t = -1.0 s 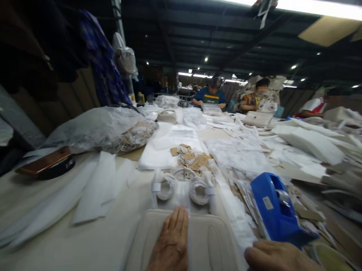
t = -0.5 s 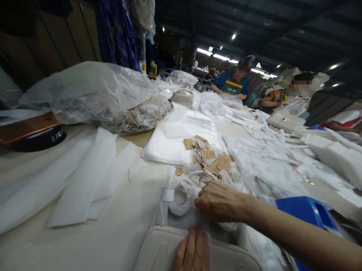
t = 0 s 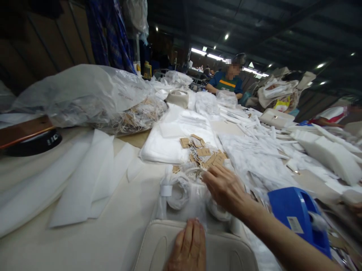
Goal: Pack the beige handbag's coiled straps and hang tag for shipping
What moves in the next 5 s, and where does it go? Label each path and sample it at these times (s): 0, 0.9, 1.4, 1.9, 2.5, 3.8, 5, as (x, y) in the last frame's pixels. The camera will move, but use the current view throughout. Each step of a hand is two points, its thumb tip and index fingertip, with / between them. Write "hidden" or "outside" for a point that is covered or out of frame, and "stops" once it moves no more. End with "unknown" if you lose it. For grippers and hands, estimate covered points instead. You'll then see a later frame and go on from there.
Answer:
right hand: (206, 184)/(203, 186) outside outside unknown

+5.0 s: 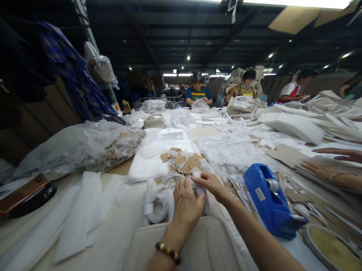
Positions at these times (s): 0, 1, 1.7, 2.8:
white foam strip: (79, 215) (79, 215) (79, 215) (100, 192)
left hand: (198, 193)/(192, 181) (201, 191)/(197, 187) (167, 237)/(158, 208) (100, 207)/(92, 201)
right hand: (194, 178)/(198, 184) (191, 170)/(192, 174) unknown

